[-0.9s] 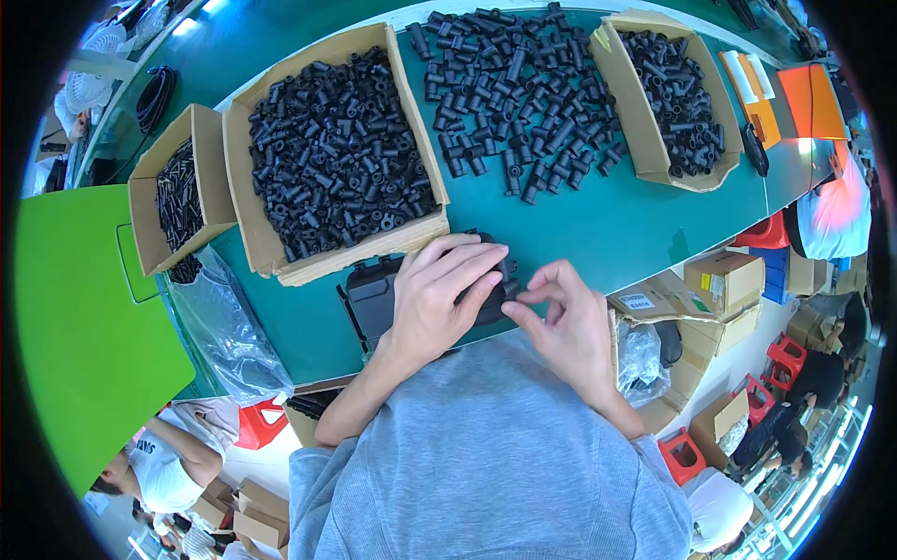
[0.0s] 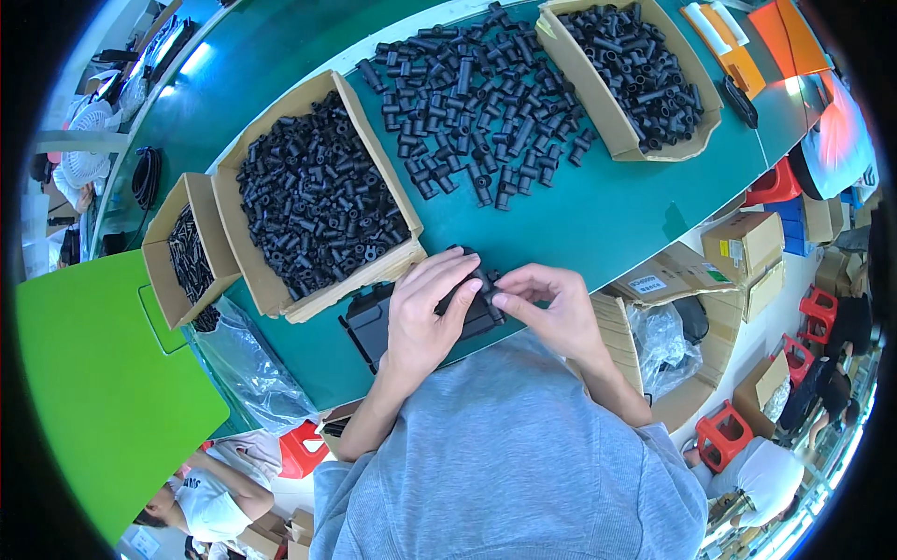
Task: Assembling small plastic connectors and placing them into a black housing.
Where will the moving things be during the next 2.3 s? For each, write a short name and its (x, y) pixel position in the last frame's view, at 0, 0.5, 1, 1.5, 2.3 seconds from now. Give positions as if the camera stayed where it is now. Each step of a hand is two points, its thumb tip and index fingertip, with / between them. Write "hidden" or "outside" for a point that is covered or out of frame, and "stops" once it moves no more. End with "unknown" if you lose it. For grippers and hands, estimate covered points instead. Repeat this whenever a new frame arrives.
black plastic housing with green HME logo: (421, 311) (427, 310) (470, 323) outside hidden
left hand: (480, 285)/(474, 260) (417, 361)/(392, 288) (436, 391)/(399, 281) (293, 16)/(250, 23) outside
right hand: (495, 299)/(497, 286) (499, 301)/(504, 292) (596, 248)/(595, 249) (533, 264)/(540, 261) (550, 283)/(546, 268)

